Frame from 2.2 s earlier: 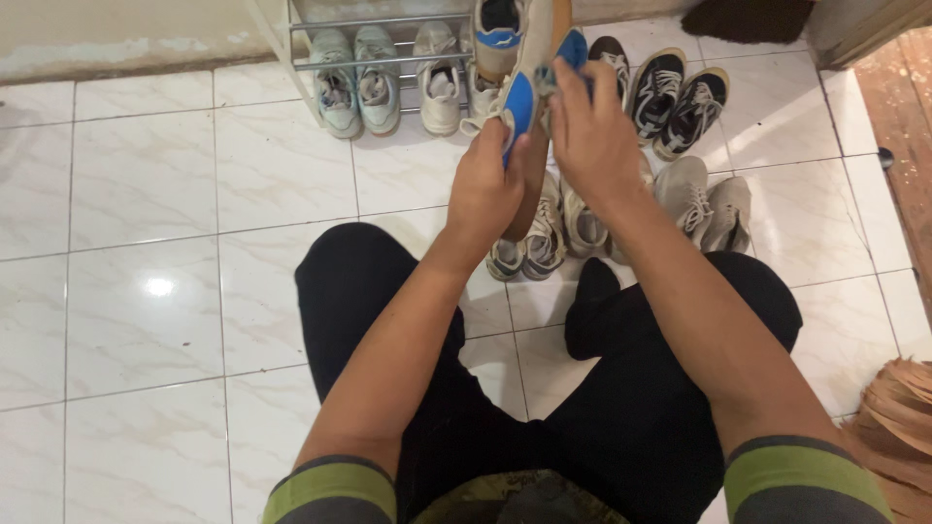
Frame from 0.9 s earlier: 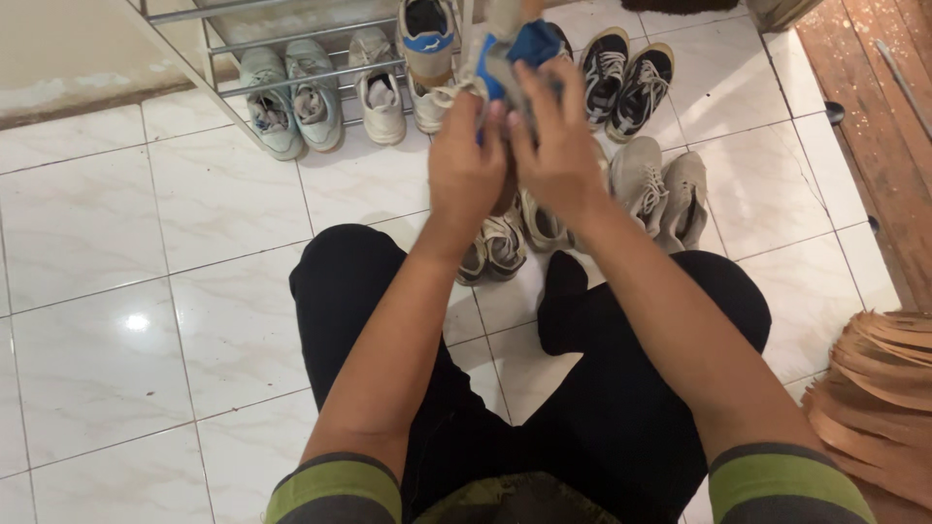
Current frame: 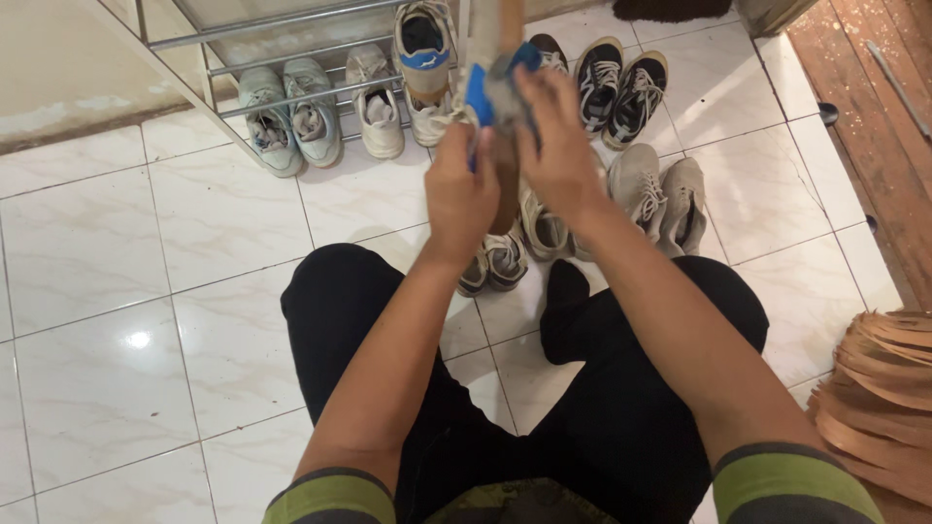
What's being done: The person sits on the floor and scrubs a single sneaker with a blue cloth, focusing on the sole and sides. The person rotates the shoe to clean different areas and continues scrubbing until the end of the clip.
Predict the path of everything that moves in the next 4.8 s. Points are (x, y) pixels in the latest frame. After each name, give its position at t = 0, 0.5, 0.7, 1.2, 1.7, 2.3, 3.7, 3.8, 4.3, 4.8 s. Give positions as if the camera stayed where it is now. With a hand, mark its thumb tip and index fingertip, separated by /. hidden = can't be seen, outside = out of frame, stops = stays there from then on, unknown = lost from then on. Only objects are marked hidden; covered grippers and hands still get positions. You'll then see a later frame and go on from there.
grey and blue sneaker with gum sole: (495, 102) (450, 90) (501, 110) (483, 101) (439, 90) (502, 136) (455, 116) (467, 113) (502, 143) (484, 131)
blue and grey cloth: (510, 84) (477, 128) (524, 73) (497, 76) (465, 138) (570, 41) (464, 149) (473, 142) (568, 39) (520, 78)
left hand: (488, 133)/(477, 135) (448, 122)/(439, 126) (494, 146)/(484, 144) (475, 132)/(464, 135) (428, 119)/(421, 133) (491, 164)/(479, 165) (438, 153)/(428, 150) (449, 156)/(440, 146) (485, 172)/(470, 173) (470, 162)/(456, 163)
right hand: (517, 122)/(518, 70) (483, 171)/(471, 131) (526, 108)/(522, 70) (501, 110)/(500, 69) (468, 178)/(459, 141) (562, 61)/(578, 23) (469, 179)/(466, 146) (483, 161)/(480, 126) (569, 61)/(575, 22) (518, 111)/(519, 69)

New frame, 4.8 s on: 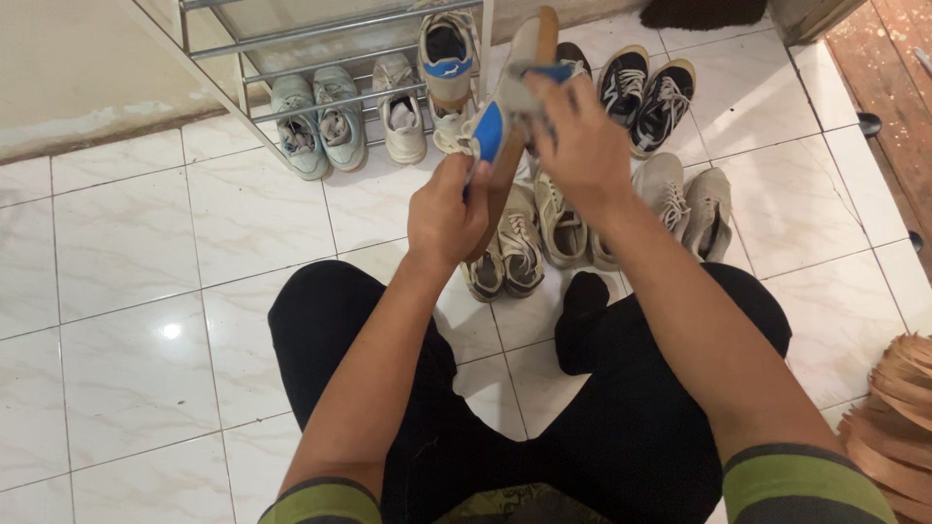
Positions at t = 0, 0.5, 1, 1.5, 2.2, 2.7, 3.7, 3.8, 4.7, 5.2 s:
grey and blue sneaker with gum sole: (499, 138) (509, 154) (504, 149) (495, 143) (497, 133) (486, 134) (448, 124) (444, 127) (414, 126) (456, 134)
blue and grey cloth: (536, 87) (563, 82) (556, 81) (539, 101) (534, 94) (498, 116) (466, 183) (465, 196) (456, 210) (476, 182)
left hand: (485, 168)/(471, 169) (491, 179)/(479, 180) (488, 178)/(475, 180) (479, 171)/(468, 167) (484, 160)/(475, 167) (477, 162)/(469, 172) (436, 149)/(436, 159) (433, 150)/(433, 164) (402, 145)/(407, 159) (443, 152)/(441, 165)
right hand: (534, 119)/(535, 79) (560, 107)/(573, 75) (565, 109)/(560, 74) (536, 134)/(547, 91) (529, 122)/(543, 66) (492, 164)/(495, 118) (478, 215)/(469, 193) (476, 228)/(469, 207) (473, 253)/(457, 233) (484, 218)/(471, 199)

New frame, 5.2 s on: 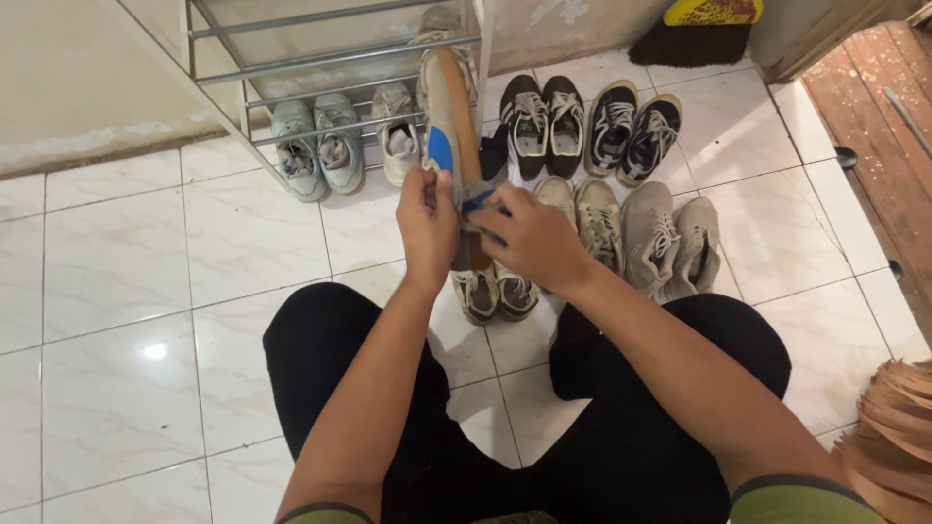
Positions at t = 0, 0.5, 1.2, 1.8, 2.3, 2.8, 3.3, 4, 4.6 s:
grey and blue sneaker with gum sole: (457, 157) (452, 152) (421, 149) (409, 157) (462, 158) (418, 157) (478, 161) (402, 149) (486, 152)
blue and grey cloth: (478, 204) (472, 188) (453, 215) (449, 233) (479, 184) (446, 246) (491, 175) (490, 184) (542, 164)
left hand: (445, 174)/(443, 187) (444, 174)/(442, 185) (412, 159)/(417, 171) (391, 157)/(397, 170) (452, 178)/(452, 185) (393, 158)/(399, 169) (466, 182)/(463, 184) (362, 156)/(374, 168) (433, 175)/(440, 180)
right hand: (484, 239)/(473, 220) (479, 219)/(468, 201) (470, 242)/(459, 222) (471, 262)/(456, 259) (485, 211)/(477, 184) (466, 275)/(456, 265) (497, 196)/(491, 172) (502, 213)/(497, 191) (496, 191)/(518, 141)

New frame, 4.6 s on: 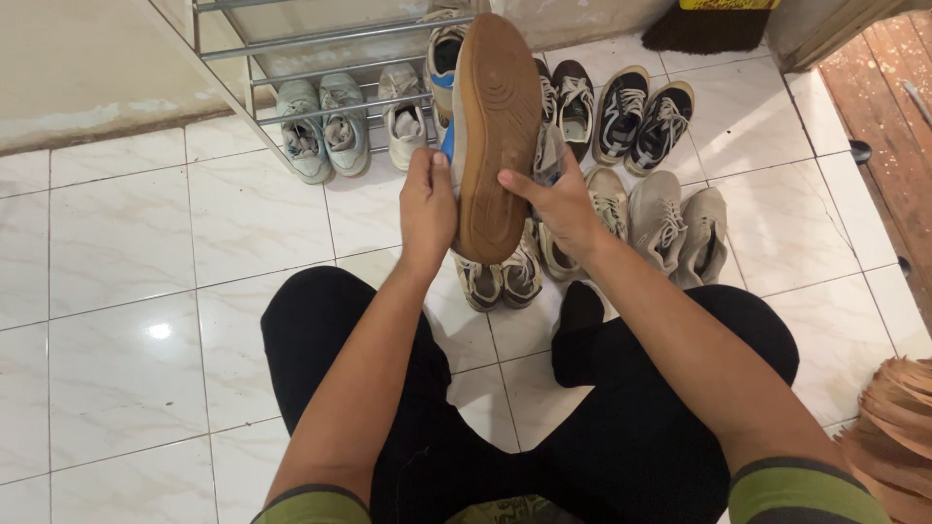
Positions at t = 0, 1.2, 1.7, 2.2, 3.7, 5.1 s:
grey and blue sneaker with gum sole: (494, 138) (506, 209) (475, 200) (511, 228) (470, 201) (494, 222)
blue and grey cloth: (550, 151) (560, 114) (481, 181) (548, 106) (480, 181) (527, 125)
left hand: (439, 161)/(446, 167) (492, 175)/(475, 192) (439, 151)/(445, 166) (505, 185)/(487, 199) (439, 152)/(442, 166) (473, 172)/(473, 194)
right hand: (503, 177)/(526, 128) (533, 137)/(586, 58) (494, 206)/(479, 173) (544, 132)/(546, 92) (491, 201)/(478, 169) (535, 162)/(528, 116)

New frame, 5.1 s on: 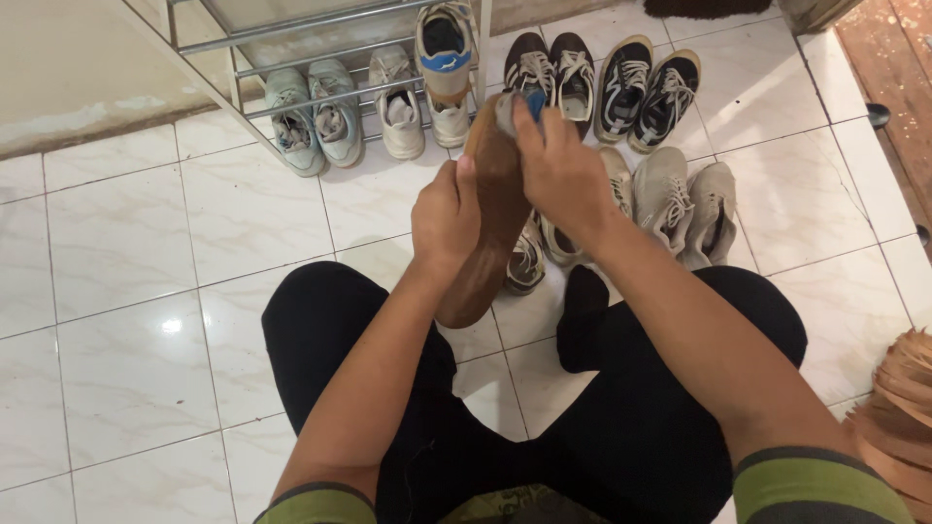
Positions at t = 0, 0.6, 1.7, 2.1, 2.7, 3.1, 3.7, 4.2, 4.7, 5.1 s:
grey and blue sneaker with gum sole: (489, 211) (513, 210) (518, 207) (486, 196) (478, 208) (515, 225) (501, 227) (479, 222) (485, 225) (505, 226)
blue and grey cloth: (520, 109) (557, 72) (565, 80) (525, 108) (509, 146) (549, 131) (531, 125) (496, 156) (497, 156) (535, 137)
left hand: (466, 160)/(468, 182) (491, 170)/(488, 187) (505, 163)/(498, 182) (459, 140)/(461, 163) (455, 153)/(461, 168) (499, 178)/(494, 196) (487, 176)/(485, 189) (460, 162)/(466, 178) (465, 169)/(467, 188) (489, 174)/(484, 196)
right hand: (530, 148)/(521, 99) (561, 107)/(559, 71) (573, 106)/(577, 85) (558, 179)/(522, 123) (505, 195)/(504, 135) (547, 121)/(553, 91) (521, 142)/(533, 110) (486, 193)/(487, 161) (481, 196)/(480, 164) (532, 135)/(532, 112)

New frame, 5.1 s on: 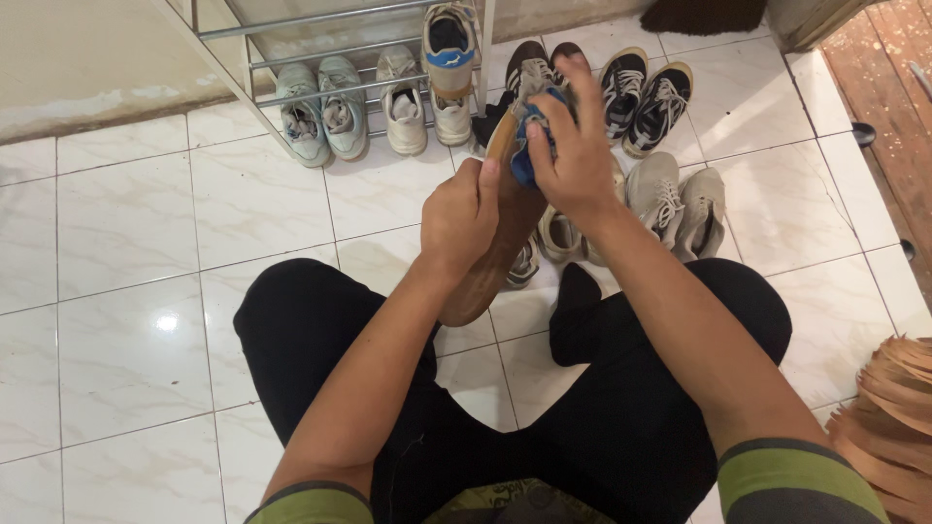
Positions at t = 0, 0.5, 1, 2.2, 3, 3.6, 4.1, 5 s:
grey and blue sneaker with gum sole: (505, 215) (488, 211) (462, 195) (499, 212) (509, 215) (517, 219) (497, 221) (505, 218)
blue and grey cloth: (537, 128) (504, 135) (474, 167) (547, 108) (545, 102) (543, 99) (507, 129) (532, 100)
left hand: (492, 163)/(486, 186) (470, 156)/(471, 175) (430, 138)/(436, 156) (473, 161)/(478, 180) (482, 166)/(485, 185) (499, 171)/(496, 193) (480, 165)/(478, 185) (492, 172)/(484, 189)
right hand: (535, 126)/(535, 103) (500, 157)/(492, 127) (472, 221)/(454, 183) (532, 129)/(541, 86) (535, 116)/(543, 83) (542, 102)/(549, 76) (498, 144)/(499, 117) (525, 113)/(530, 84)

